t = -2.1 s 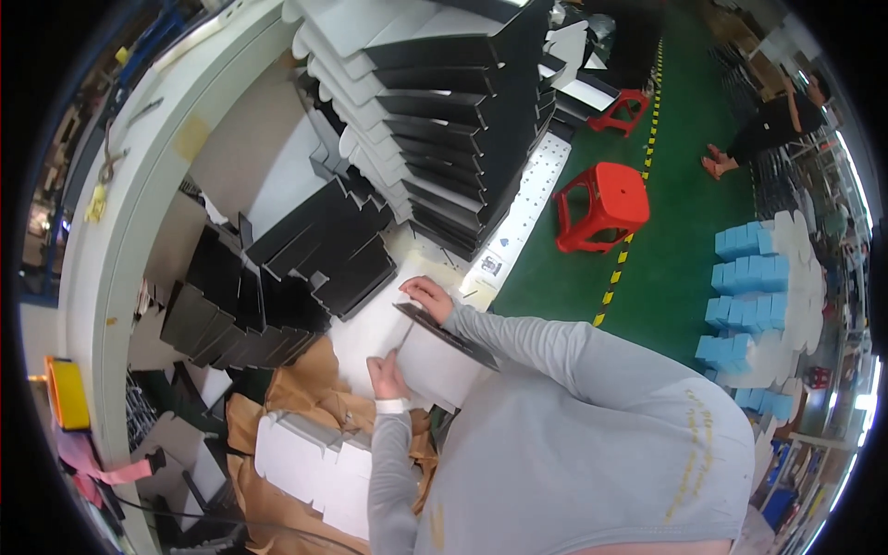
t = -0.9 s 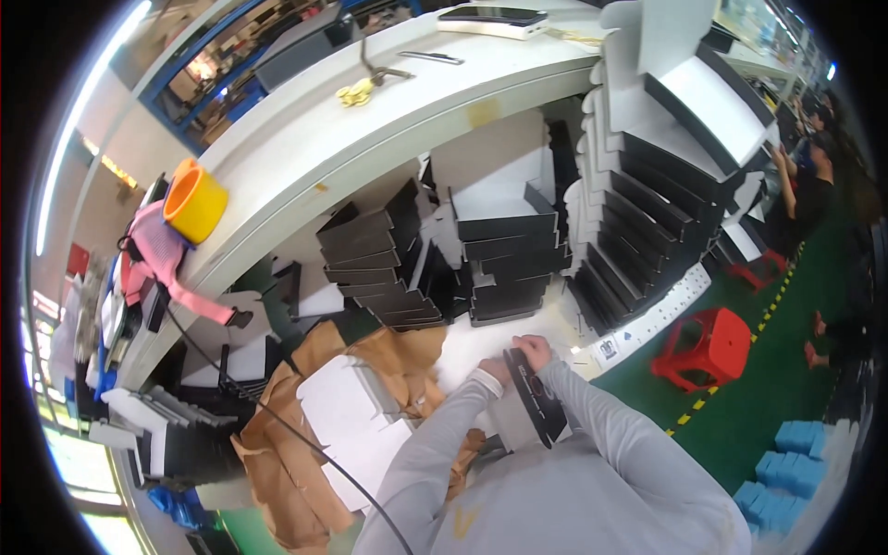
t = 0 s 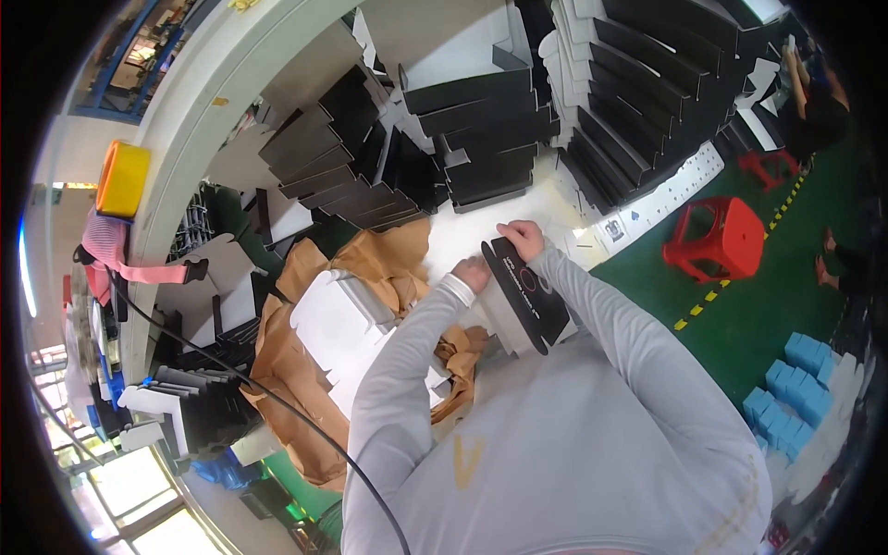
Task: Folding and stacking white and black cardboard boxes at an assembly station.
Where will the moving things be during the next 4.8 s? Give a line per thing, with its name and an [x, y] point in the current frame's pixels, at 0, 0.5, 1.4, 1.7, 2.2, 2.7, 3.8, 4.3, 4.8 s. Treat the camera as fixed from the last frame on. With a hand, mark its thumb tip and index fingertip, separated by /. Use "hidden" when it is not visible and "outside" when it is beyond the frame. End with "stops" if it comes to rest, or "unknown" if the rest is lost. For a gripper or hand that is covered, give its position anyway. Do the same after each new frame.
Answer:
black and white cardboard box: [518, 300] [527, 292] [527, 292] [523, 298] [528, 295] [528, 295] [493, 284] [475, 275] [459, 279]
left hand: [485, 272]/[487, 268] [496, 263]/[491, 265] [497, 262]/[484, 246] [483, 273]/[476, 269] [481, 272]/[474, 273] [495, 262]/[494, 259] [450, 350]/[446, 343] [429, 347]/[442, 343] [410, 359]/[416, 338]
right hand: [498, 228]/[506, 243] [511, 203]/[516, 228] [516, 207]/[519, 229] [533, 208]/[520, 227] [524, 215]/[518, 232] [525, 216]/[518, 233] [532, 299]/[543, 303] [537, 299]/[543, 285] [534, 325]/[548, 292]

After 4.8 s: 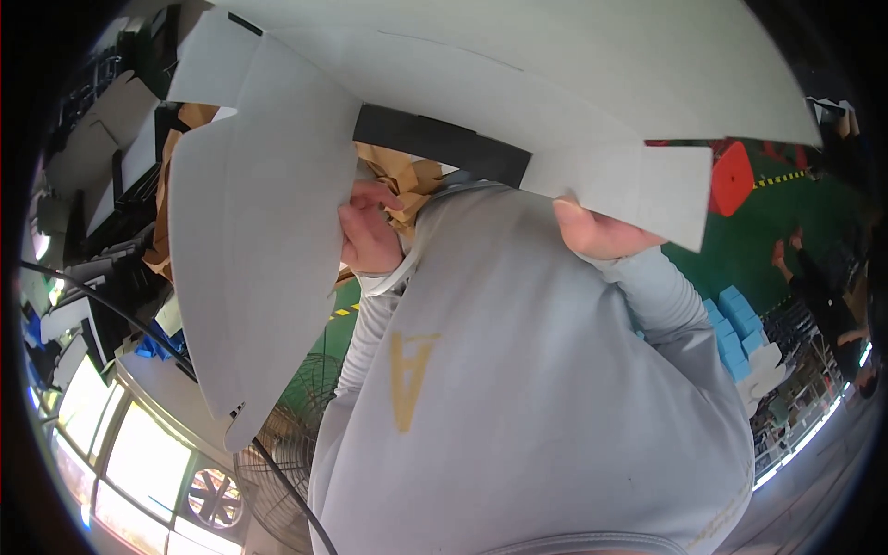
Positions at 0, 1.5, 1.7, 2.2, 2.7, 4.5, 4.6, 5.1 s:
black and white cardboard box: [444, 94] [407, 183] [437, 125] [479, 122] [494, 131] [489, 144] [484, 152] [494, 147]
left hand: [342, 206]/[354, 175] [340, 225]/[355, 234] [418, 225]/[416, 214] [412, 81]/[423, 84] [438, 84]/[461, 93] [433, 94]/[453, 102] [440, 98]/[455, 106] [452, 97]/[464, 107]
right hand: [552, 193]/[600, 157] [463, 74]/[485, 87] [504, 113]/[511, 95] [525, 87]/[522, 73] [532, 95]/[521, 85] [504, 121]/[494, 99] [503, 122]/[494, 103] [519, 119]/[515, 107]

